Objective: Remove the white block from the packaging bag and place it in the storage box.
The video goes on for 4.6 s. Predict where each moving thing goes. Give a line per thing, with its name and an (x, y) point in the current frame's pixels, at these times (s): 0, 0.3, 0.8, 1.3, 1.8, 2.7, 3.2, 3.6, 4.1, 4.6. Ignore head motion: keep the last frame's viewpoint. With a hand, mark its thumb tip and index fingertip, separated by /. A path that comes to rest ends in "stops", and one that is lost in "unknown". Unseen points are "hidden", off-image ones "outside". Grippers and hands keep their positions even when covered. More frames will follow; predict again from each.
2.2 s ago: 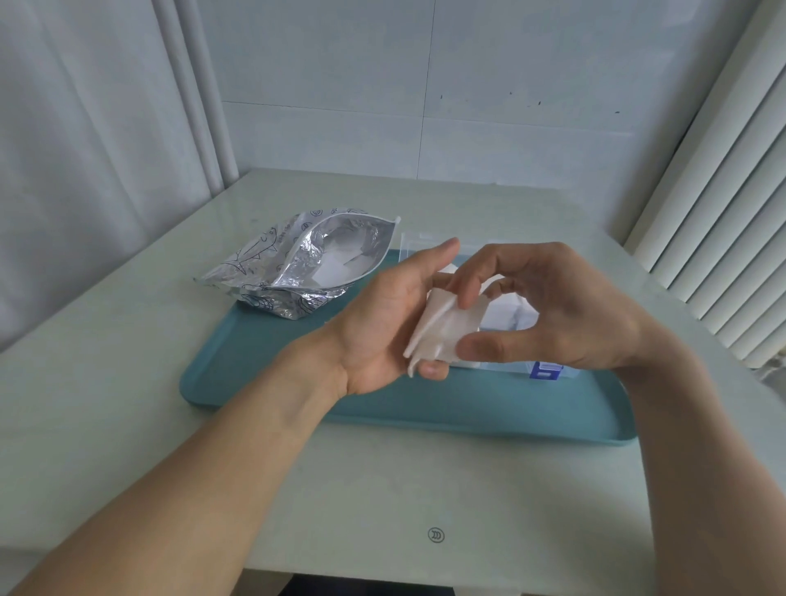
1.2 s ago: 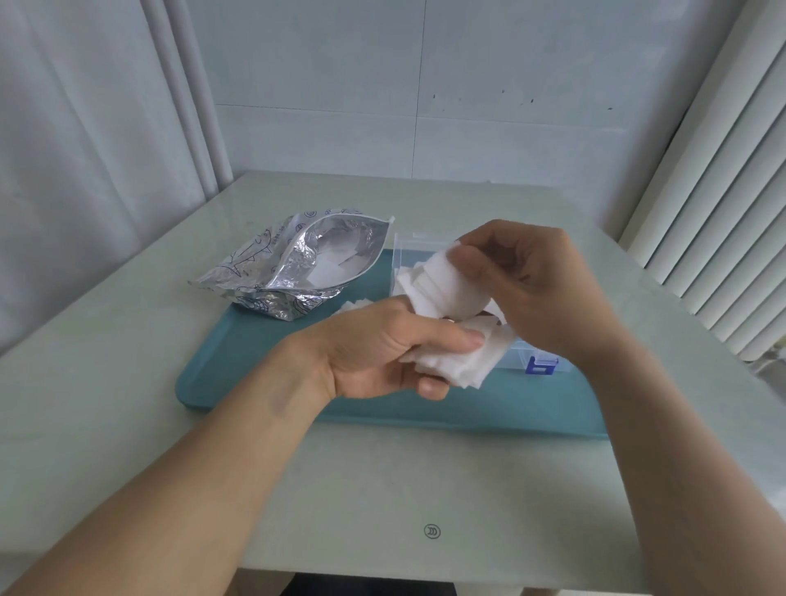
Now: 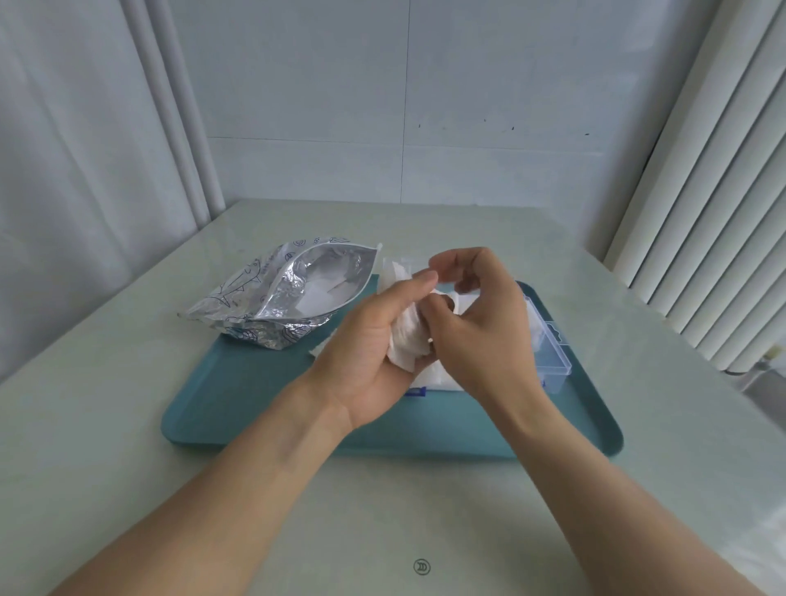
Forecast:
stack of white cotton pads: (409, 329) (410, 331) (411, 339) (416, 338) (417, 346) (479, 270) (487, 357) (488, 360) (494, 372) (494, 372)
thin white cotton pad: hidden hidden hidden hidden hidden hidden hidden hidden (423, 325) (430, 341)
left hand: (447, 285)/(465, 278) (444, 287)/(464, 285) (467, 306)/(466, 296) (466, 317)/(466, 307) (454, 308)/(470, 300) (439, 349)/(473, 337) (410, 340)/(438, 332) (426, 341)/(420, 325) (413, 314)/(405, 316) (388, 308)/(381, 308)
right hand: (429, 292)/(429, 264) (394, 379)/(391, 273) (389, 409)/(383, 287) (387, 389)/(395, 296) (395, 389)/(395, 305) (483, 261)/(473, 261) (488, 345)/(491, 323) (484, 362)/(523, 336) (442, 312)/(455, 308) (458, 326)/(457, 332)

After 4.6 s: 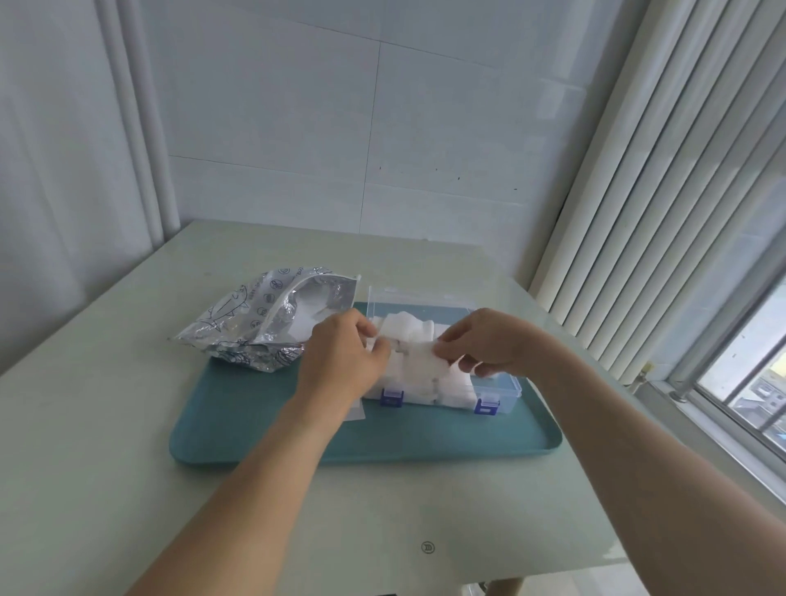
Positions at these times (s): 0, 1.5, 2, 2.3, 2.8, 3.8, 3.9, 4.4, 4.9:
bunch of white cotton pads: (355, 410) (346, 379) (347, 362) (350, 298) (397, 295) (388, 311) (385, 313) (400, 308) (390, 338)
thin white cotton pad: (414, 361) (402, 372) hidden hidden hidden hidden hidden hidden hidden
left hand: (380, 333)/(373, 333) (360, 376)/(333, 347) (327, 367)/(330, 359) (347, 310)/(352, 318) (348, 292)/(363, 304) (382, 299)/(417, 318) (369, 286)/(416, 308) (381, 311)/(395, 325) (387, 308)/(416, 350)
right hand: (437, 349)/(436, 354) (425, 383)/(418, 361) (383, 346)/(386, 341) (368, 307)/(377, 302) (411, 285)/(404, 291) (395, 298)/(402, 314) (393, 297)/(398, 314) (424, 290)/(414, 297) (398, 327)/(403, 332)

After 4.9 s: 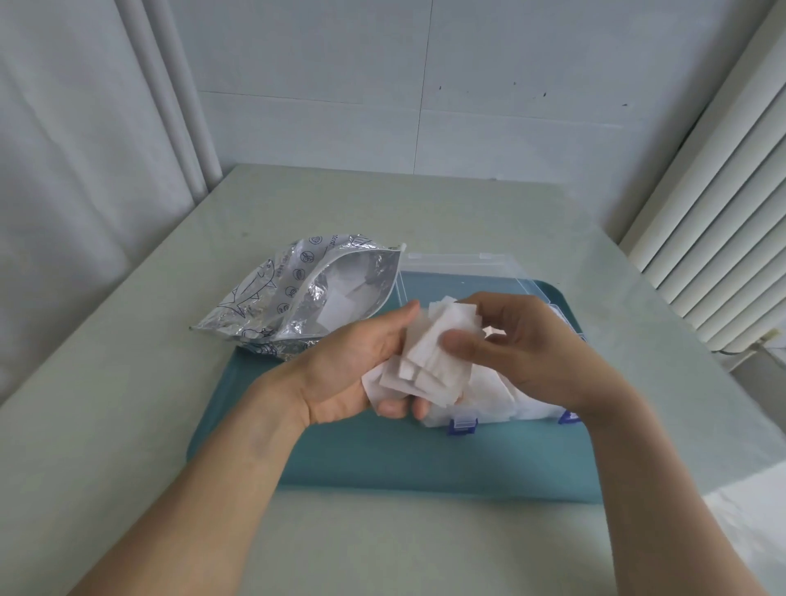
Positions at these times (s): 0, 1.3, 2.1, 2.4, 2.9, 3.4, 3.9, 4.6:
bunch of white cotton pads: (430, 354) (442, 349) (408, 360) (407, 361) (412, 362) (418, 366) (404, 331) (539, 341)
left hand: (429, 312)/(465, 364) (412, 309)/(423, 270) (443, 331)/(459, 315) (452, 329)/(460, 316) (459, 350)/(465, 338) (462, 347)/(469, 348) (420, 295)/(433, 308) (466, 380)/(485, 370)
right hand: (443, 335)/(450, 338) (457, 353)/(457, 328) (403, 429)/(402, 298) (395, 429)/(396, 301) (403, 406)/(393, 299) (398, 419)/(391, 313) (423, 319)/(440, 302) (535, 338)/(535, 346)

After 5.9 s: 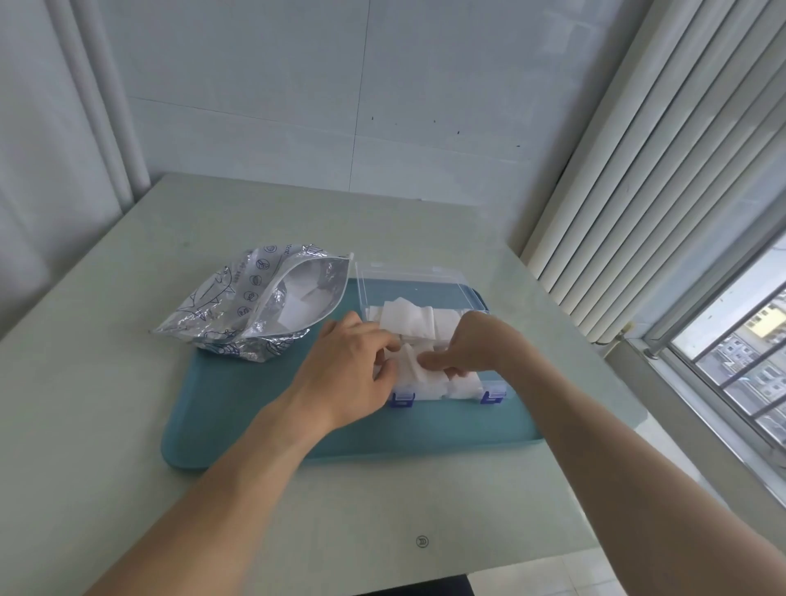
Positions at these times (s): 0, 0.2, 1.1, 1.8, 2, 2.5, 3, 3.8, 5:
thin stack of white cotton pads: (403, 316) (403, 316) (399, 314) (390, 292) (386, 298) (386, 290) (389, 290) (392, 287) (383, 267)
left hand: (392, 357)/(399, 358) (386, 356)/(397, 365) (390, 315)/(386, 299) (389, 288)/(366, 298) (378, 283)/(358, 293) (377, 272)/(360, 289) (402, 283)/(380, 292) (378, 271)/(379, 280) (420, 260)/(419, 257)
right hand: (419, 361)/(454, 373) (423, 375)/(421, 353) (413, 308)/(411, 302) (409, 291)/(405, 289) (398, 313)/(397, 299) (408, 304)/(405, 283) (409, 304)/(384, 269) (401, 284)/(404, 275) (374, 303)/(371, 243)

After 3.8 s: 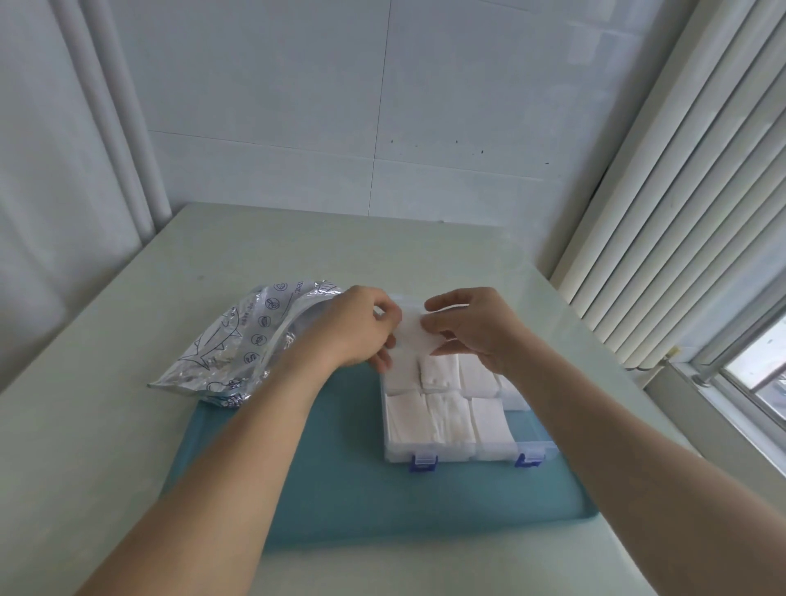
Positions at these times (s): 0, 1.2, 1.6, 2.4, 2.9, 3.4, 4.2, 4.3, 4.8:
thin stack of white cotton pads: (411, 329) (401, 311) (403, 311) (400, 368) stops
small bunch of white cotton pads: hidden hidden hidden (308, 351) (308, 351) (300, 331) (327, 318) (334, 312) (380, 268)
silver foil packaging bag: (248, 340) (248, 340) (248, 340) (273, 350) (274, 347) (251, 343) (261, 348) (262, 348) (281, 334)
left hand: (395, 312)/(397, 320) (442, 303)/(441, 301) (433, 339)/(432, 340) (327, 265)/(311, 272) (291, 318)/(280, 326) (269, 289)/(255, 313) (256, 302)/(253, 319) (264, 299)/(255, 318) (358, 236)/(347, 230)
right hand: (421, 326)/(425, 314) (390, 353)/(387, 283) (411, 346)/(393, 297) (399, 359)/(404, 357) (396, 381)/(395, 354) (304, 315)/(301, 309) (320, 312)/(327, 315) (328, 308)/(345, 312) (370, 260)/(366, 262)

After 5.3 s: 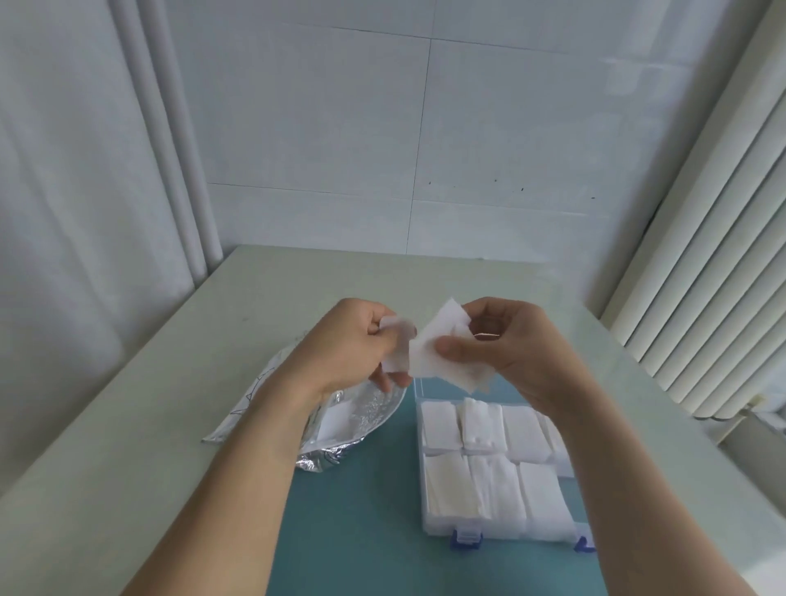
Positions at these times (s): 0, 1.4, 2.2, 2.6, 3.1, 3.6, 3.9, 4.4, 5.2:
small bunch of white cotton pads: (432, 345) (434, 343) (429, 330) (430, 329) (431, 383) (437, 357) (435, 376) (389, 343) (259, 328)
silver foil packaging bag: (322, 412) (322, 412) (322, 412) (322, 412) (322, 412) (322, 412) (322, 412) (322, 412) (243, 410)
left hand: (398, 331)/(409, 344) (423, 330)/(435, 324) (417, 284)/(448, 319) (430, 340)/(444, 325) (463, 344)/(471, 356) (458, 339)/(479, 333) (471, 351)/(475, 336) (427, 334)/(424, 324) (296, 350)/(269, 358)
right hand: (436, 347)/(448, 332) (455, 296)/(462, 301) (448, 315)/(442, 284) (451, 308)/(456, 319) (432, 365)/(438, 327) (423, 393)/(417, 299) (423, 412)/(410, 322) (413, 407)/(415, 309) (303, 371)/(299, 367)

